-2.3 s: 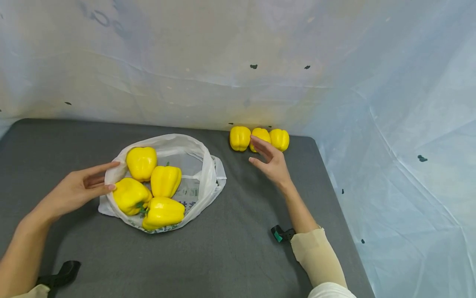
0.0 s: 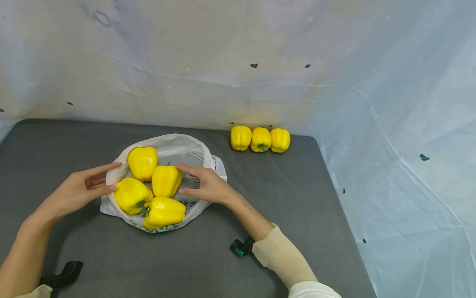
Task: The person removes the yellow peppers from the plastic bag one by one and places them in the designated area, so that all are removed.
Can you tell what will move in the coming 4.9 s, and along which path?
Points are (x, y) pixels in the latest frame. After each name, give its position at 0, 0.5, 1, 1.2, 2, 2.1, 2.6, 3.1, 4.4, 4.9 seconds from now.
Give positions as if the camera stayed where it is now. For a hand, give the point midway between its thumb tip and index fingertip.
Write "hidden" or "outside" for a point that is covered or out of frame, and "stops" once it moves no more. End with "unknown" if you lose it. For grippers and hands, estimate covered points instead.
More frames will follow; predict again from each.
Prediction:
yellow bell pepper: (167, 180) (166, 179) (166, 180) (166, 179) (178, 168) (180, 168) (195, 162) (213, 159) (243, 161) (247, 160)
right hand: (173, 180) (168, 179) (165, 179) (165, 178) (178, 167) (179, 166) (195, 162) (212, 158) (243, 160) (247, 160)

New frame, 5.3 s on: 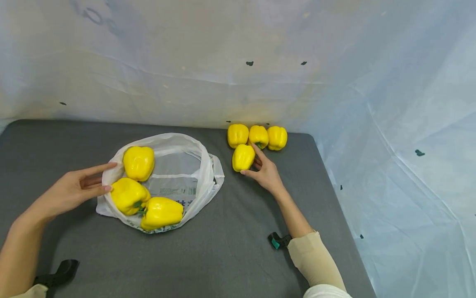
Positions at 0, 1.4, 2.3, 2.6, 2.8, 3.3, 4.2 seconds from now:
right hand: (244, 158) (246, 152) (216, 170) (203, 178) (196, 182) (180, 194) (158, 211)

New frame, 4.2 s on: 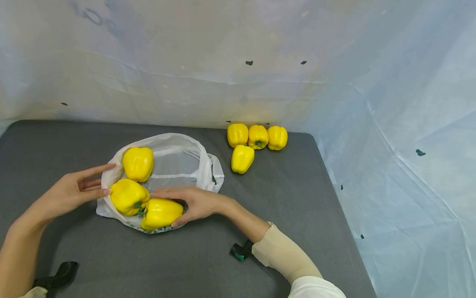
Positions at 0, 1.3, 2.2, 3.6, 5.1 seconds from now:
long yellow bell pepper: (162, 214) (176, 199) (199, 175) (240, 153) (268, 156)
right hand: (158, 211) (172, 197) (197, 172) (240, 151) (269, 152)

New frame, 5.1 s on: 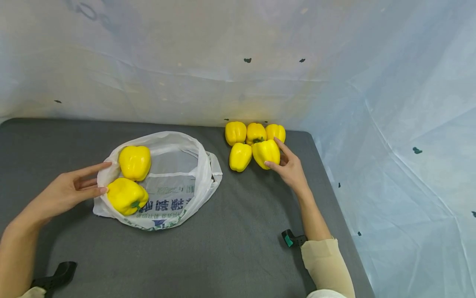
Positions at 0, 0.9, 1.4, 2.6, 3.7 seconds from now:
right hand: (268, 151) (267, 155) (264, 154) (264, 143) (223, 140)

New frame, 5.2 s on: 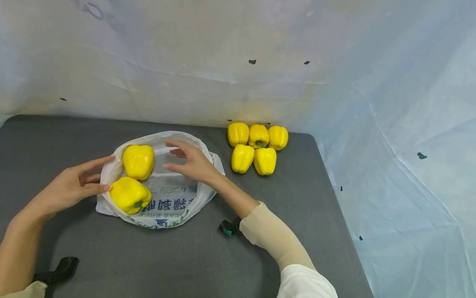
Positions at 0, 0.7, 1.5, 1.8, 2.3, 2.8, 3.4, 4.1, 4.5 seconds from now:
yellow bell pepper: (138, 161) (138, 161) (139, 160) (142, 159) (150, 155) (161, 152) (181, 148) (205, 144) hidden
right hand: (161, 155) (143, 159) (138, 159) (142, 157) (150, 154) (162, 151) (183, 147) (207, 144) unknown

